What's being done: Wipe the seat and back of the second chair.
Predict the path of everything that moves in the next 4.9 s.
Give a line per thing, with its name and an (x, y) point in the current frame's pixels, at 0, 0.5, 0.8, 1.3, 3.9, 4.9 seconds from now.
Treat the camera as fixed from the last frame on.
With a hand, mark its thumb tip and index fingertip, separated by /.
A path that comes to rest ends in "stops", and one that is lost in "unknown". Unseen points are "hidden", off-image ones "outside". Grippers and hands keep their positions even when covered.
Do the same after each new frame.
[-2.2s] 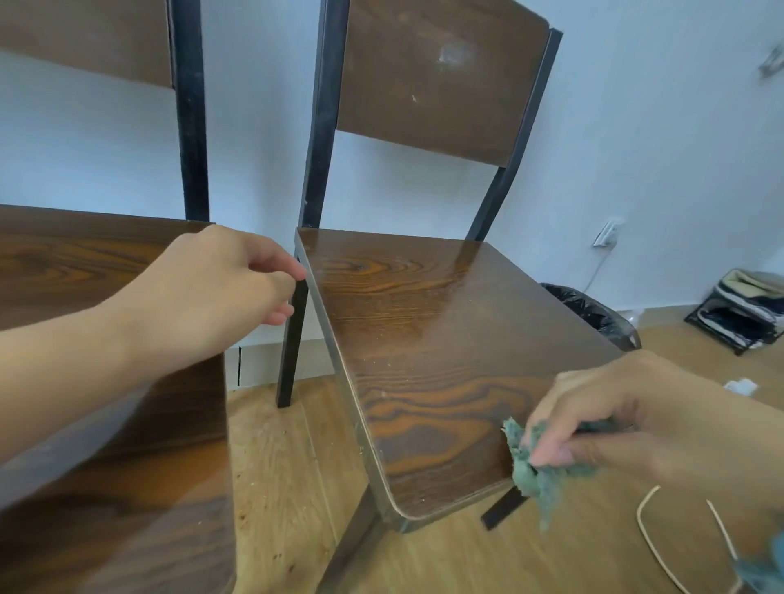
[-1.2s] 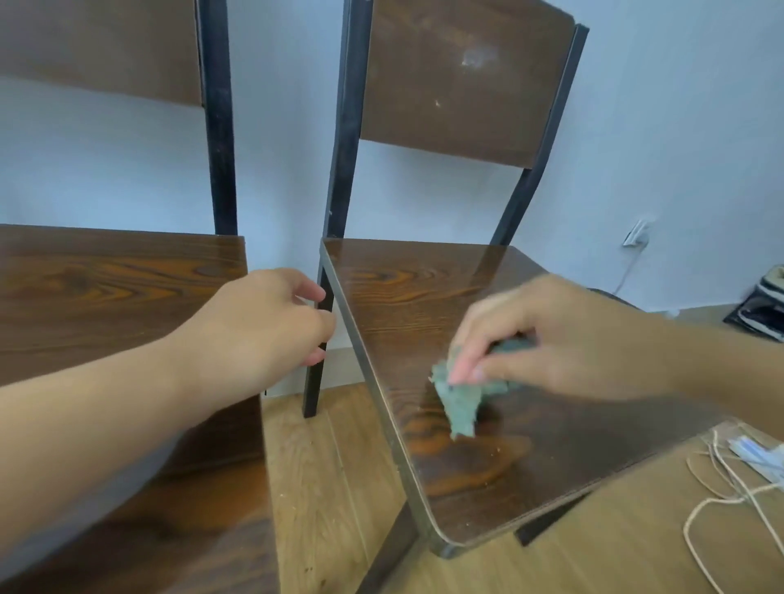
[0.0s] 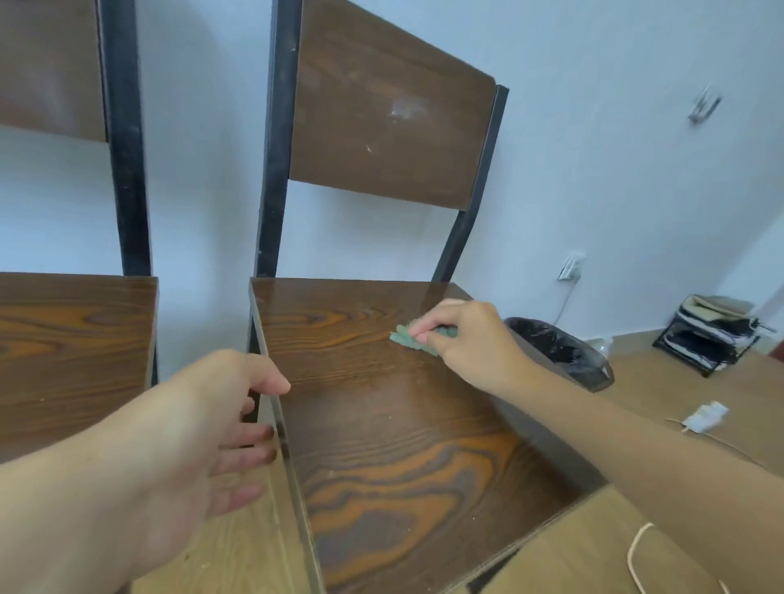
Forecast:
green rag: (414, 339) (442, 309) (470, 388) (520, 366) (389, 430) (578, 438)
left hand: (290, 397)/(271, 403) (280, 411)/(273, 423) (289, 419)/(281, 391) (243, 464)/(245, 446) (305, 484)/(306, 459) (310, 482)/(313, 458)
right hand: (421, 331)/(409, 332) (451, 302)/(440, 301) (472, 379)/(462, 380) (528, 366)/(520, 366) (395, 414)/(381, 417) (592, 436)/(575, 435)

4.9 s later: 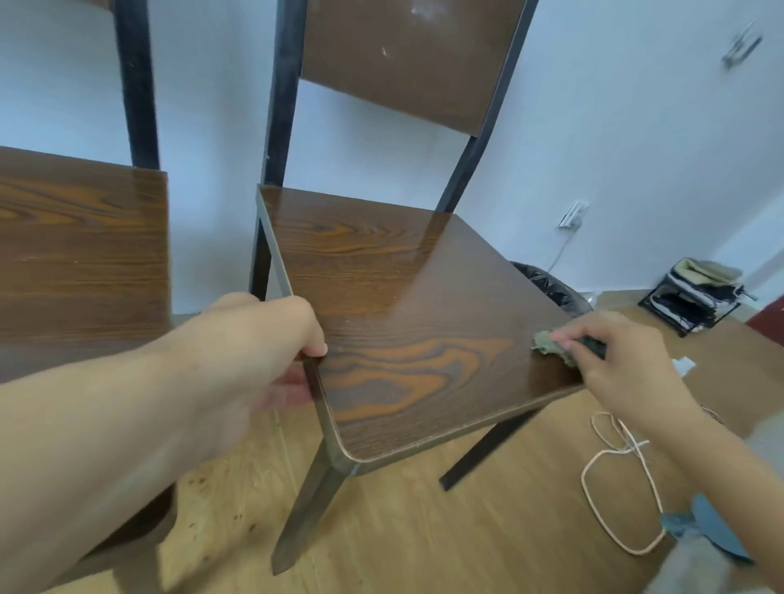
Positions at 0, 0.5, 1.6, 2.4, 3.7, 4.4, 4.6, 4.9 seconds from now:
green rag: (554, 347) (380, 277) outside outside (416, 96) (487, 61) outside (306, 53)
left hand: (317, 349)/(320, 331) (296, 276)/(276, 274) (285, 25)/(278, 26) (282, 32)/(278, 29) (287, 28)/(279, 24) (284, 40)/(282, 41) (284, 42)/(283, 44) (277, 35)/(282, 40)
right hand: (566, 346)/(552, 343) (393, 271)/(377, 277) outside (428, 38)/(414, 13) (413, 131)/(412, 124) (479, 88)/(462, 74) outside (321, 76)/(314, 100)

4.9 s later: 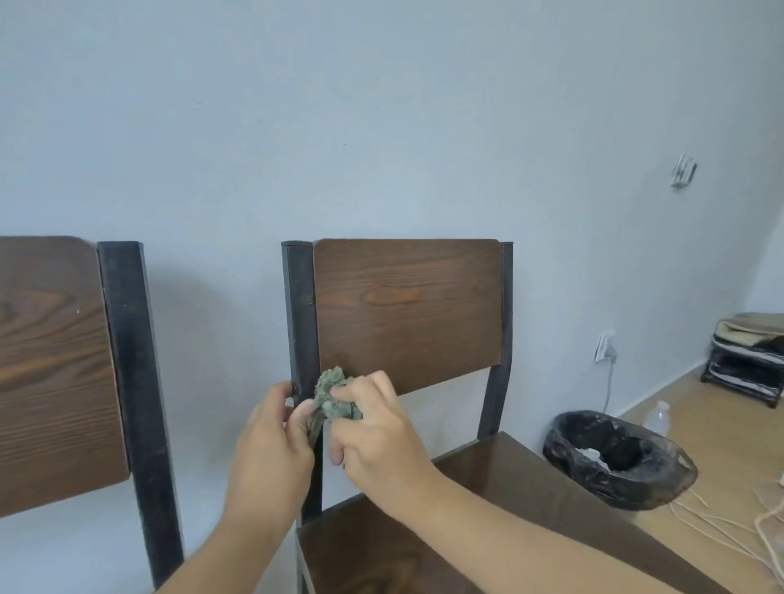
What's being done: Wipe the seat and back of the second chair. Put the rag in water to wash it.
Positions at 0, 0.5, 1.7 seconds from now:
green rag: (331, 399) (495, 342) hidden
right hand: (350, 416)/(349, 445) (509, 369)/(489, 374) unknown

